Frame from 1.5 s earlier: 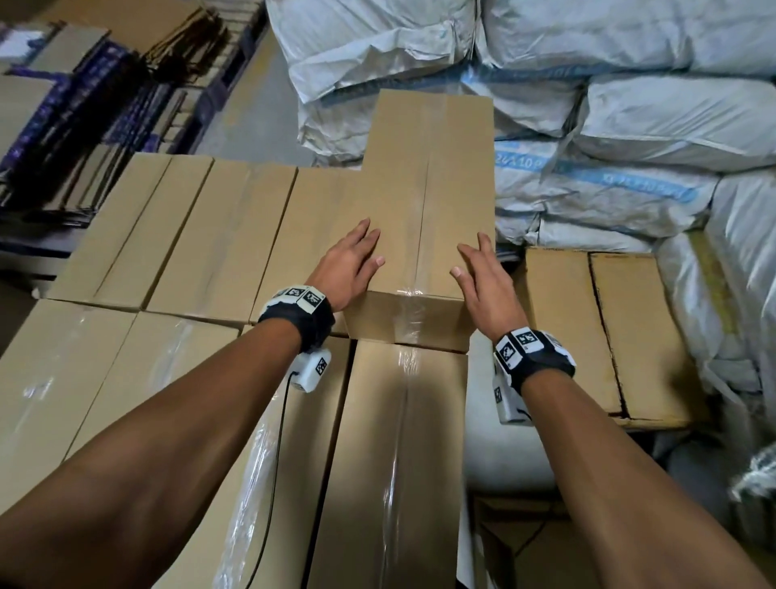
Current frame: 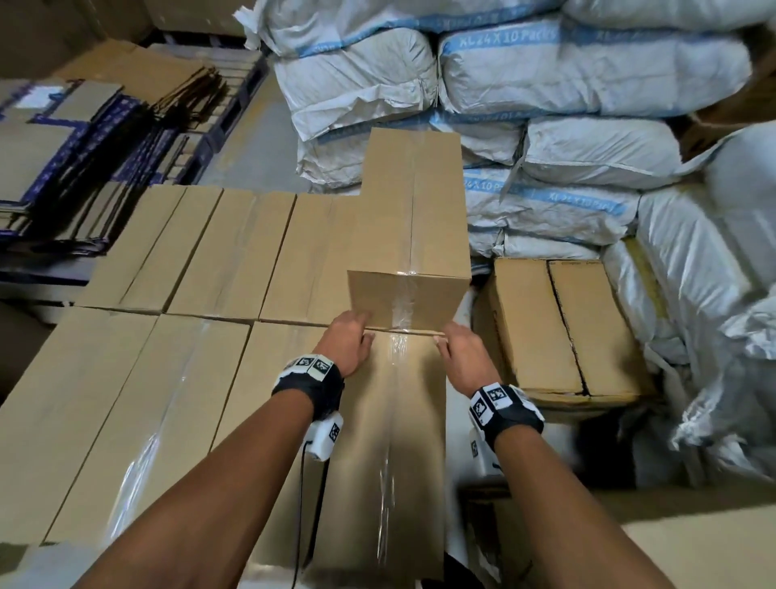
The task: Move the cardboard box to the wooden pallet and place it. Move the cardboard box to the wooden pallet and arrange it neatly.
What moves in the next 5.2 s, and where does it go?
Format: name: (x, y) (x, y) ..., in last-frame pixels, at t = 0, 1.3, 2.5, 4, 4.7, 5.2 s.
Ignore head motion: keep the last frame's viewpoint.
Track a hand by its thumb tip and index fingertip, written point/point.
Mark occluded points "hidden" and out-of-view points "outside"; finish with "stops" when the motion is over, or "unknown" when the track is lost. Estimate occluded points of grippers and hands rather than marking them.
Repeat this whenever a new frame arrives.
left hand: (369, 335)/(369, 317) outside unknown
right hand: (440, 340)/(440, 341) outside unknown

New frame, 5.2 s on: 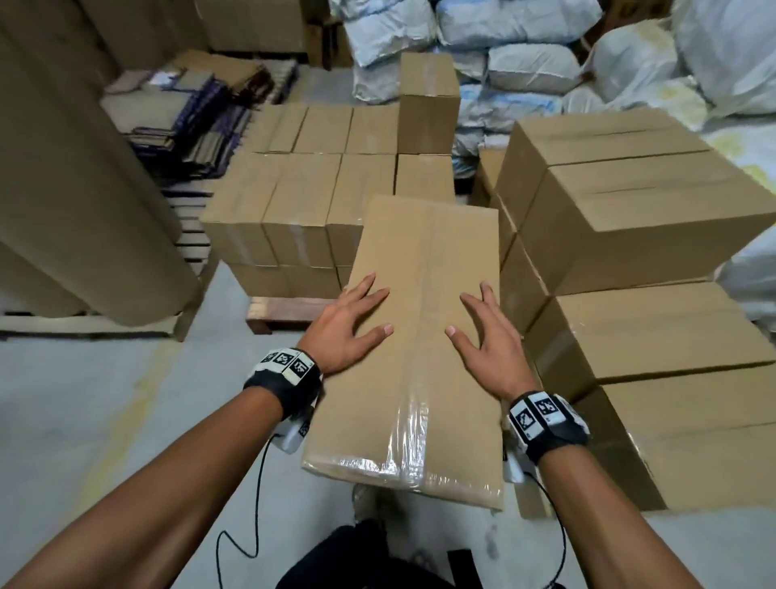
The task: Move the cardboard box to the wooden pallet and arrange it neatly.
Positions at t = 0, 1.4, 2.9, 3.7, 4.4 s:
taped brown cardboard box: (418, 340) (348, 161) (361, 103) (369, 99) (371, 92)
left hand: (390, 326)/(387, 286) (326, 146)/(320, 128) (346, 87)/(344, 77) (354, 103)/(346, 94) (350, 100)/(344, 99)
right hand: (450, 328)/(462, 295) (363, 139)/(367, 122) (369, 87)/(374, 74) (380, 105)/(395, 94) (388, 115)/(397, 90)

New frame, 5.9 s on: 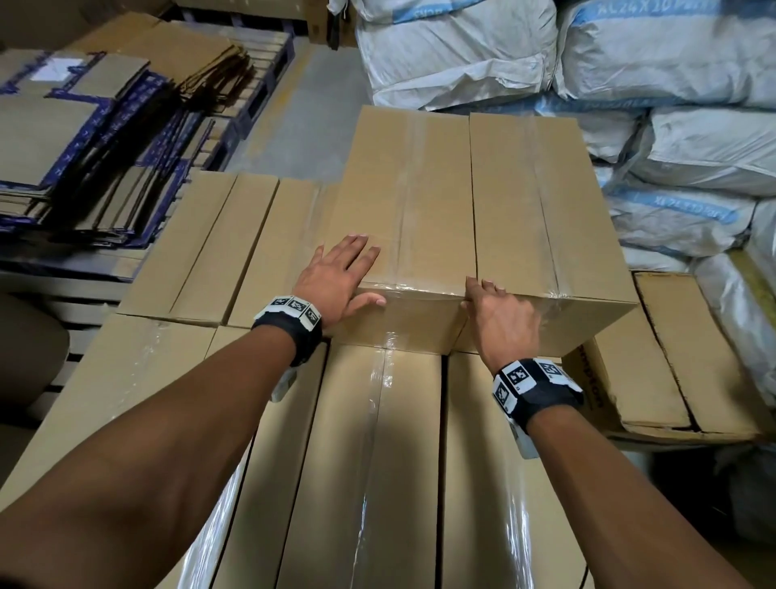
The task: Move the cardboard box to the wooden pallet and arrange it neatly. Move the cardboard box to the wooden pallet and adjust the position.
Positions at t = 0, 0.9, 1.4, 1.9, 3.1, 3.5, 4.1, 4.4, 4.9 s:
taped brown cardboard box: (406, 221) (404, 229) (475, 430) stops
left hand: (385, 295)/(374, 247) (374, 353)/(369, 307) outside outside unknown
right hand: (469, 302)/(474, 278) (492, 358)/(483, 312) outside outside unknown

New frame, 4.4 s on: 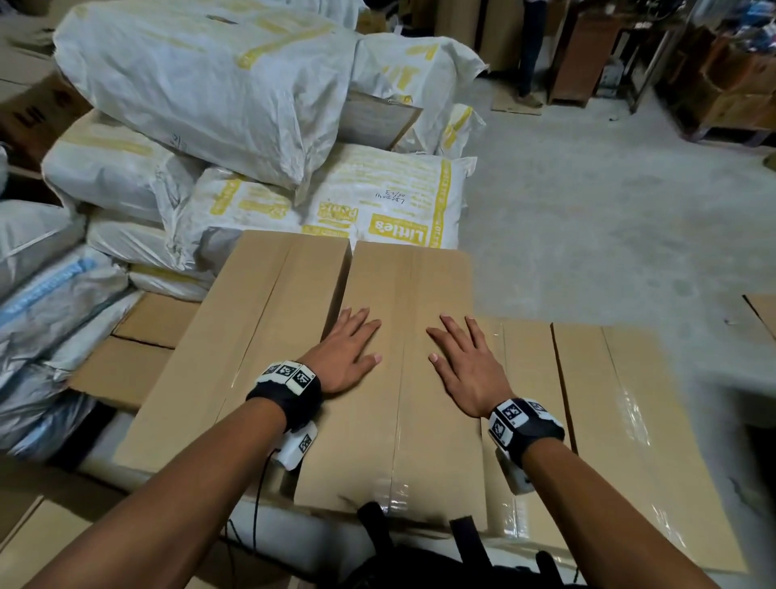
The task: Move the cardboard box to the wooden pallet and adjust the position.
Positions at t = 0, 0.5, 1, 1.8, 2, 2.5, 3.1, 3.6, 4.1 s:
taped brown cardboard box: (398, 379) (426, 380) (426, 374) (426, 454) (443, 523) outside outside hidden hidden
left hand: (378, 355)/(376, 320) (398, 352)/(400, 317) (402, 349)/(401, 315) (395, 441)/(385, 385) (404, 520)/(392, 446) outside outside unknown
right hand: (435, 353)/(431, 330) (471, 352)/(462, 328) (470, 352)/(462, 328) (479, 433)/(474, 401) (500, 509)/(493, 467) outside outside unknown

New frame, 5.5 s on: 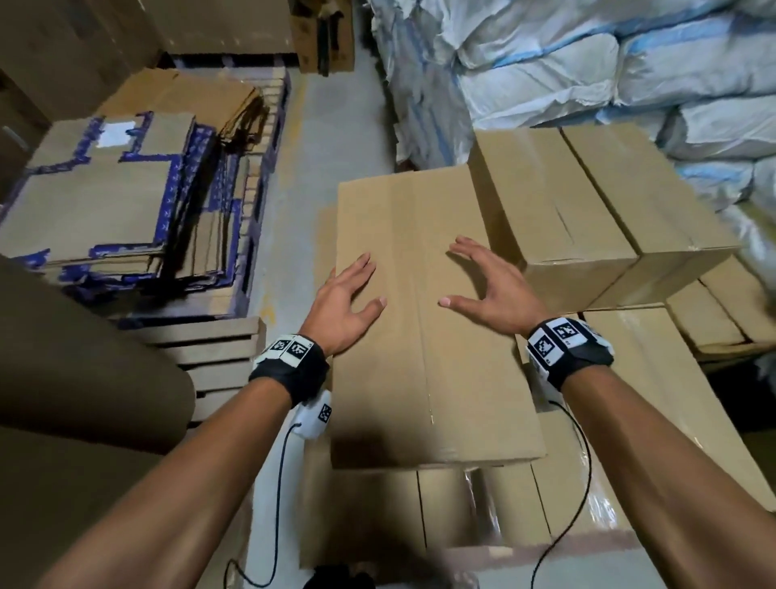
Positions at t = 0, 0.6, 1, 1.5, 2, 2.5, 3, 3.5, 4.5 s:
taped brown cardboard box: (424, 316) (438, 288) (452, 263) (454, 260) (454, 255) (452, 234) (451, 224) (450, 220) (443, 226)
left hand: (383, 298)/(372, 261) (405, 261)/(397, 233) (430, 242)/(421, 220) (438, 279)/(419, 255) (439, 273)/(420, 254) (435, 246)/(417, 229) (435, 235)/(416, 218) (434, 232)/(417, 213) (439, 302)/(433, 285)
right hand: (443, 300)/(453, 245) (453, 261)/(459, 221) (469, 249)/(472, 216) (501, 316)/(504, 251) (506, 313)/(505, 253) (499, 278)/(523, 252) (496, 268)/(524, 259) (494, 264)/(522, 261) (526, 327)/(524, 320)

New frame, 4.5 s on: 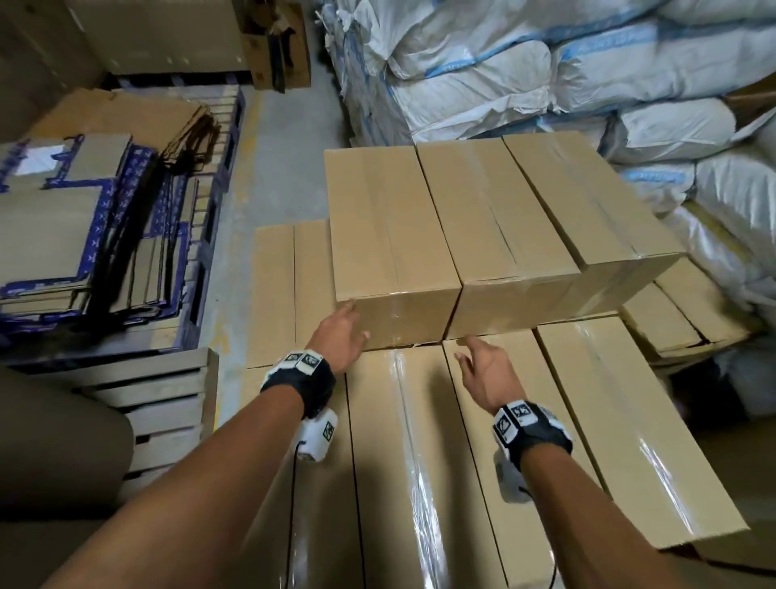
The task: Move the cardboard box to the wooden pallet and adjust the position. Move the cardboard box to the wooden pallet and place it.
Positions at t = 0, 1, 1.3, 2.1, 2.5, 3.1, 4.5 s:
left hand: (366, 332)/(361, 312) outside outside outside outside outside outside
right hand: (462, 354)/(460, 345) outside outside unknown

